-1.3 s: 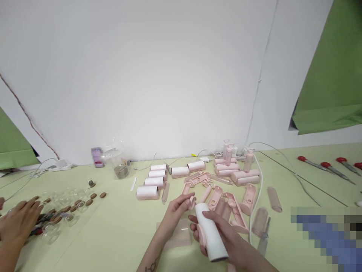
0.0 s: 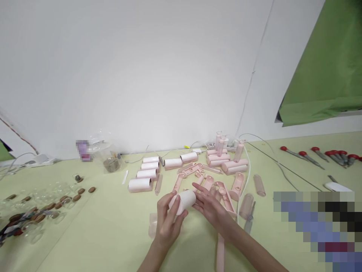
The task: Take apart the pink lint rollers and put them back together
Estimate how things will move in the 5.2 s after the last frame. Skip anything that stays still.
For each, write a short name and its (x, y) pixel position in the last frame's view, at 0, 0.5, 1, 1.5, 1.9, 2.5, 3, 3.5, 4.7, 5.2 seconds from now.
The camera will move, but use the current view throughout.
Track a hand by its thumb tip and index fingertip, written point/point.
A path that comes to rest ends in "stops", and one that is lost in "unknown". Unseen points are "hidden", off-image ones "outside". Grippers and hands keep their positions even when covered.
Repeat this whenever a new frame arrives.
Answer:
white lint roll: (183, 202) (192, 209) (172, 237) (148, 225) (181, 196) (193, 211) (190, 236) (186, 256) (181, 223) (185, 225)
translucent roller cover: (155, 224) (155, 224) (155, 224) (155, 224) (155, 224) (155, 224) (155, 224) (155, 224) (179, 231) (180, 231)
pink roller end cap: (177, 203) (191, 222) hidden hidden hidden hidden hidden hidden hidden hidden
pink roller housing: (178, 184) (178, 184) (178, 184) (171, 185) (207, 195) (203, 210) (202, 237) (199, 258) (179, 212) (185, 216)
left hand: (179, 209)/(179, 198) (190, 224)/(185, 213) (169, 219)/(167, 208) (147, 209)/(146, 204) (180, 184)/(176, 183) (197, 198)/(188, 185) (205, 271)/(194, 223) outside/(195, 240) (180, 231)/(171, 200) (179, 234)/(174, 204)
right hand: (202, 191)/(192, 183) (188, 226)/(196, 184) (180, 238)/(164, 197) (178, 182)/(176, 180) (203, 185)/(202, 178) (202, 196)/(198, 187) (207, 240)/(202, 229) (204, 252)/(200, 256) (175, 217)/(170, 209) (179, 184)/(176, 185)

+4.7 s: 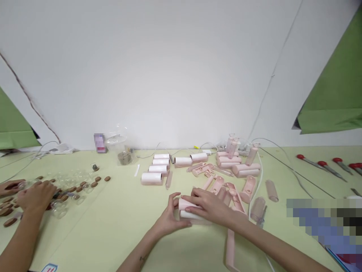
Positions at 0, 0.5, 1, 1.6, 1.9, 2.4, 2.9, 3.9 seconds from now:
white lint roll: (192, 215) (195, 218) (196, 218) (196, 219) (196, 220) (197, 219) (196, 220) (199, 222)
pink roller housing: (191, 205) (196, 210) (196, 209) (196, 211) (194, 211) (196, 212) (195, 211) (200, 213)
translucent pink handle: (169, 178) (169, 178) (172, 182) (200, 204) (197, 206) (196, 203) (193, 200) (198, 203)
left hand: (191, 222)/(182, 194) (189, 225)/(185, 198) (189, 225)/(188, 204) (189, 225)/(188, 204) (190, 228)/(188, 206) (189, 226)/(186, 198) (187, 217)/(173, 176) (205, 196)/(200, 200)
right hand: (188, 208)/(182, 201) (191, 179)/(187, 181) (177, 186)/(174, 181) (205, 204)/(200, 205) (203, 204)/(202, 208) (194, 204)/(187, 193) (238, 183)/(236, 180) (192, 190)/(199, 192)

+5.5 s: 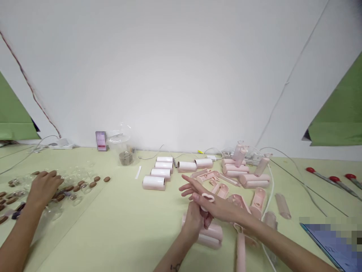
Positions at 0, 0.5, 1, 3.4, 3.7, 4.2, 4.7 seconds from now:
white lint roll: (205, 240) (208, 244) hidden (189, 162) stops
pink roller housing: (208, 230) (209, 236) hidden (189, 158) stops
translucent pink handle: (205, 214) (207, 215) hidden (190, 148) stops
pink handle cap with loop: (208, 197) (208, 196) (207, 197) (190, 139) stops
white lint roll: (154, 182) (154, 182) (154, 182) (154, 182) (154, 182) (185, 208) (214, 223)
translucent roller cover: (154, 187) (154, 187) (154, 187) (154, 187) (154, 187) (181, 212) (204, 216)
left hand: (194, 193)/(208, 210) (207, 199)/(204, 206) unknown
right hand: (193, 194)/(184, 178) (204, 209)/(181, 194) (204, 212)/(187, 204) (189, 144)/(192, 137) (218, 218)/(209, 213) (214, 204)/(202, 202) (219, 205)/(204, 213)

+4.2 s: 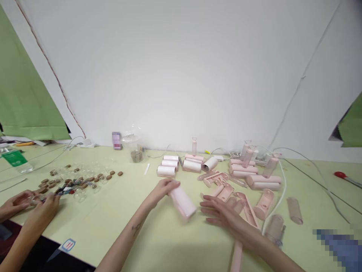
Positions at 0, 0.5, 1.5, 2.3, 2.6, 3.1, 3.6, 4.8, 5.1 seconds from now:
white lint roll: (184, 201) (211, 217) (221, 209) (218, 235) (220, 239) (197, 199) (214, 214) (195, 200) (207, 200)
translucent roller cover: (181, 205) (203, 210) (186, 195) (183, 196) stops
pink roller end cap: hidden hidden (210, 199) (203, 207) (205, 210) (183, 191) (211, 226) hidden hidden
pink roller end cap: hidden hidden (208, 206) (206, 233) (206, 236) (213, 205) (217, 198) hidden hidden
pink roller housing: hidden (219, 191) (219, 191) (219, 191) (219, 191) (219, 191) (219, 191) (224, 178) (232, 210)
left hand: (180, 183)/(179, 187) (218, 192)/(208, 195) (189, 197)/(188, 186) (201, 205)/(206, 199) (204, 210)/(207, 199) (185, 196)/(183, 180) (210, 232)/(208, 214) (193, 187)/(193, 186) (203, 185)/(201, 184)
right hand: (212, 199)/(202, 198) (218, 201)/(203, 208) (218, 195)/(211, 195) (207, 217)/(201, 223) (206, 219)/(204, 229) (219, 196)/(209, 193) (210, 229)/(215, 193) (226, 176)/(218, 172) (231, 192)/(221, 190)

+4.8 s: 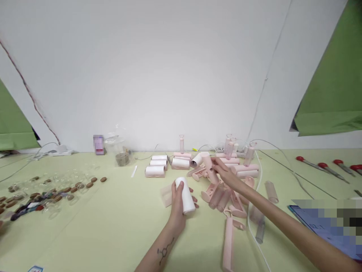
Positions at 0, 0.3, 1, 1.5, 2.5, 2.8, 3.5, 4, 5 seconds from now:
white lint roll: (185, 195) (197, 193) (201, 205) (196, 207) (197, 218) (193, 212) (178, 207) (191, 220) (193, 220)
translucent roller cover: (167, 196) (167, 196) (167, 196) (167, 196) (167, 196) (167, 196) (181, 212) (192, 223) (193, 225)
pink roller housing: (211, 170) (221, 198) (212, 208) (207, 209) (207, 214) (201, 207) (177, 198) (191, 210) (192, 210)
left hand: (182, 182)/(182, 182) (192, 179)/(190, 178) (204, 191)/(193, 182) (207, 223)/(204, 200) (202, 233)/(204, 209) (204, 231)/(196, 194) (174, 216)/(170, 192) (180, 224)/(181, 204) (183, 228)/(178, 197)
right hand: (213, 167)/(205, 165) (217, 181)/(209, 182) (209, 187)/(203, 179) (211, 212)/(211, 207) (213, 223)/(212, 216) (202, 210)/(200, 205) (171, 205)/(169, 199) (211, 170)/(207, 172) (184, 170)/(181, 167)

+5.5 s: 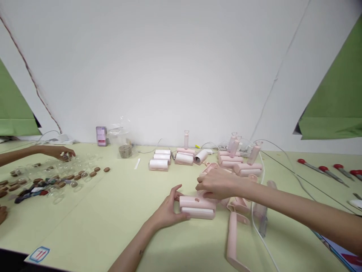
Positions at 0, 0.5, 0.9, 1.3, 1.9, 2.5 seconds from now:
white lint roll: (197, 212) (198, 211) (197, 212) (201, 210) (205, 210) (204, 210)
translucent roller cover: (197, 215) (198, 214) (197, 216) (201, 214) (205, 213) (204, 214)
pink roller housing: (197, 202) (197, 203) (196, 202) (200, 202) (206, 201) (206, 202)
translucent pink handle: (201, 193) (198, 198) (198, 190) (199, 190) (199, 185) (200, 185)
left hand: (188, 218)/(182, 186) (189, 217)/(186, 195) (188, 218)/(184, 200) (198, 189)/(186, 164) (214, 184)/(201, 187) (206, 186)/(205, 189)
right hand: (208, 193)/(208, 194) (198, 196)/(194, 200) (188, 191)/(189, 187) (221, 167)/(224, 168) (207, 171)/(208, 170) (207, 169)/(203, 168)

